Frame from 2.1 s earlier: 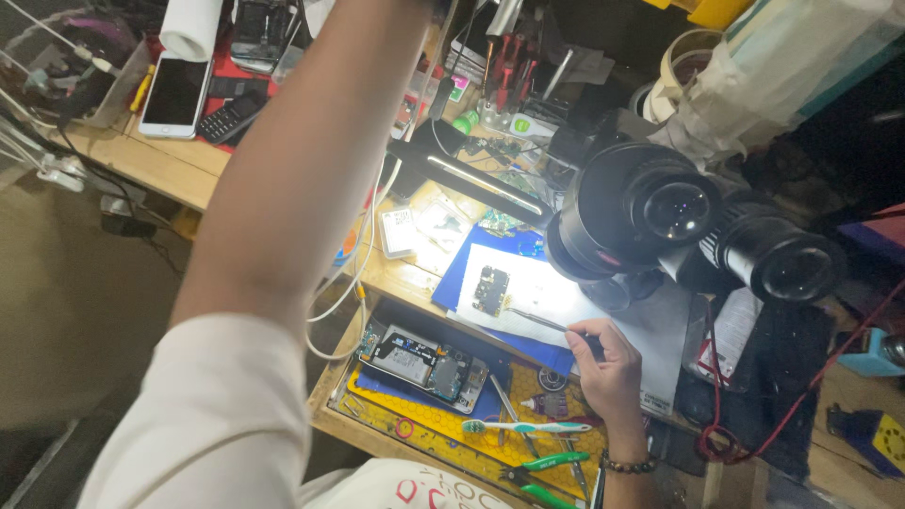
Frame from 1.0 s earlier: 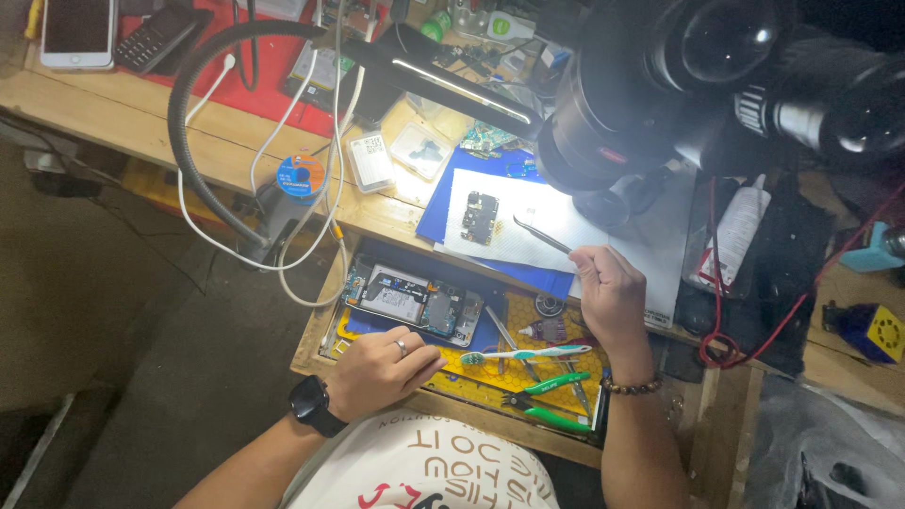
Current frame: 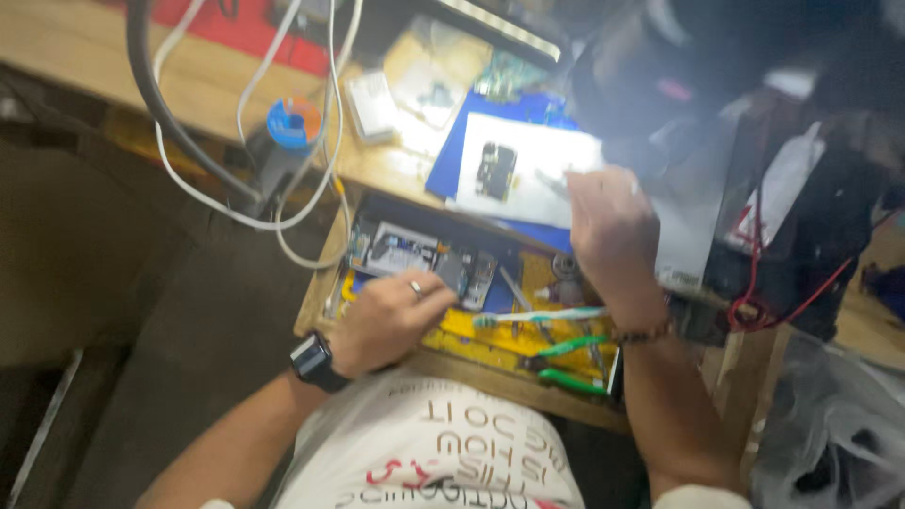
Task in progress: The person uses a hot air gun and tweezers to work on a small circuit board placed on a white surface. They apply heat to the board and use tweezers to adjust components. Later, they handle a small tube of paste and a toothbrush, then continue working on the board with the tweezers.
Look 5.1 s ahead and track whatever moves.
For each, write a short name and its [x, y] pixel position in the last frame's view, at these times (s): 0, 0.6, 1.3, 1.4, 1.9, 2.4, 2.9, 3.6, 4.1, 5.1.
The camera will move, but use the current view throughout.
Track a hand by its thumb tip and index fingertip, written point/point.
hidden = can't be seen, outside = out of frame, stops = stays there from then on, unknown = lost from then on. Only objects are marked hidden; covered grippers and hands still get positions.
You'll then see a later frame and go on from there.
curved metal tweezers: [563, 188] [557, 193] [576, 203] stops
small purple paste tube: [563, 293] [563, 293] [529, 281] [523, 279] [498, 270] [500, 277] [509, 277] [507, 276] [506, 276] [514, 289]
tiny white tube cap: hidden hidden [608, 315] [611, 312] [580, 286] [577, 272] [576, 266] [572, 267] [567, 263] [528, 281]
left hand: [437, 315]/[449, 302] [458, 321]/[465, 309] [535, 306]/[545, 296] [531, 308]/[552, 293] [523, 280]/[527, 265] [520, 282]/[533, 254] [520, 277]/[536, 251] [517, 276]/[533, 251] [515, 273]/[531, 249] [507, 285]/[516, 266]
right hand: [571, 189]/[567, 180] [563, 191]/[564, 187] [610, 320]/[617, 313] [615, 315]/[618, 309] [588, 292]/[589, 277] [575, 275]/[573, 263] [579, 266]/[566, 260] [574, 265]/[563, 259] [570, 264]/[560, 257] [538, 283]/[539, 279]

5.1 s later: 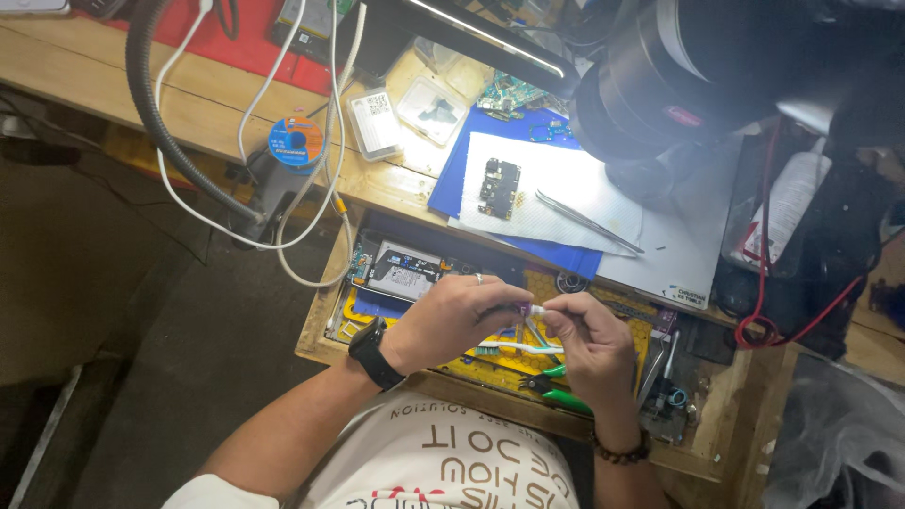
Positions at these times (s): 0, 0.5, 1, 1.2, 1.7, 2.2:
small purple paste tube: [520, 310] [515, 319] [510, 336] [518, 332] [576, 326] hidden
left hand: [518, 319]/[527, 298] [514, 332]/[522, 310] [509, 349]/[517, 327] [507, 348]/[524, 314] [419, 286]/[412, 257] [390, 171]/[347, 131]
right hand: [549, 314]/[549, 309] [537, 324]/[539, 320] [532, 331]/[534, 334] [540, 326]/[538, 341] [627, 315]/[640, 309] [551, 307]/[562, 300]

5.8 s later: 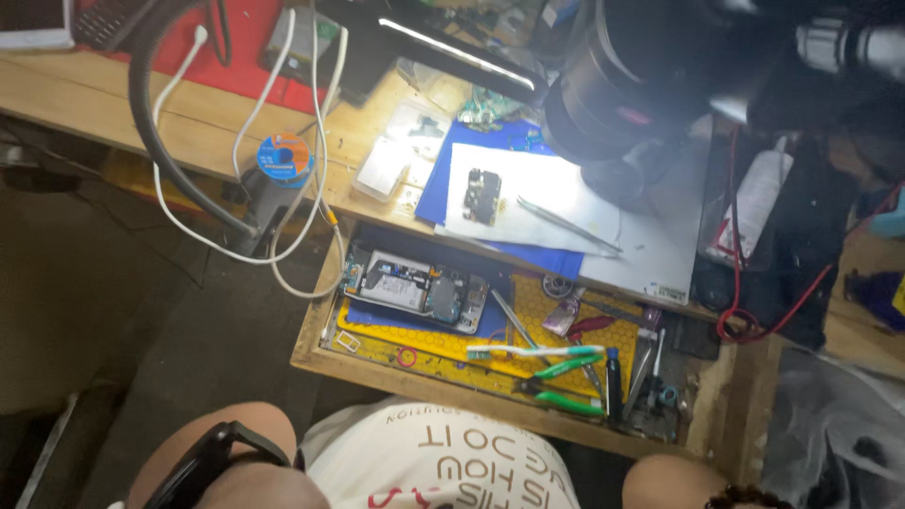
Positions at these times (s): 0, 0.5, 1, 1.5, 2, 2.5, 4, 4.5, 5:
right hand: [824, 457]/[875, 458] [727, 406]/[765, 405] [666, 376]/[691, 374] [517, 344]/[518, 332] [519, 345]/[520, 331] [457, 365]/[451, 360] [519, 361]/[522, 352] [654, 348]/[664, 349] [546, 251]/[548, 235]

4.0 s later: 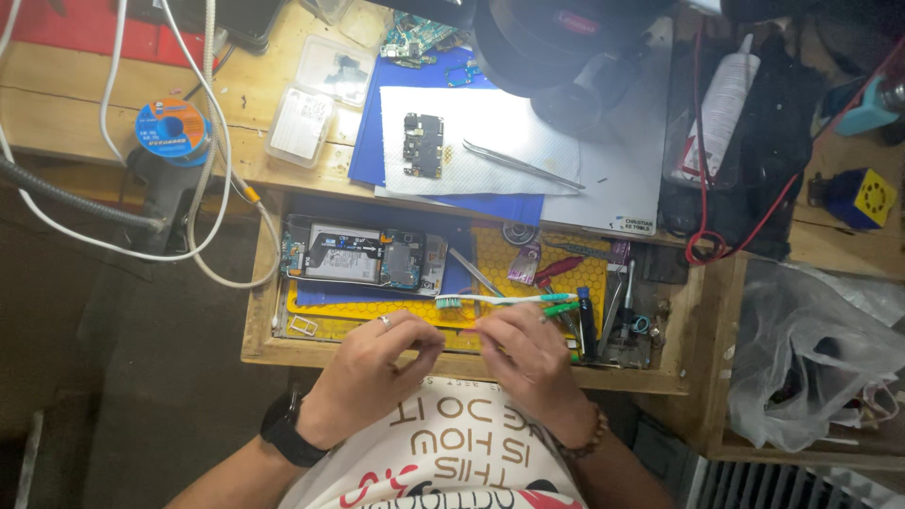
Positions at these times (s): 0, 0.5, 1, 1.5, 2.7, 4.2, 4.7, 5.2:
curved metal tweezers: [523, 165] [523, 165] [523, 165] [508, 148] [497, 135] stops
small black circuit board: [423, 146] [423, 146] [423, 146] [431, 132] [420, 108] [434, 127] [434, 131] [423, 110]
left hand: [431, 351]/[432, 343] [373, 309]/[374, 294] [384, 188]/[389, 164] [414, 162]/[427, 77] [415, 123]/[422, 37] [445, 135]/[442, 73] [426, 135]/[435, 90] [398, 121]/[409, 63]
right hand: [491, 325]/[493, 316] [630, 288]/[640, 287] [506, 202]/[506, 184] [514, 157]/[514, 136] [502, 136]/[501, 115] [507, 140]/[507, 121] [505, 143]/[504, 122] [499, 142]/[498, 119]

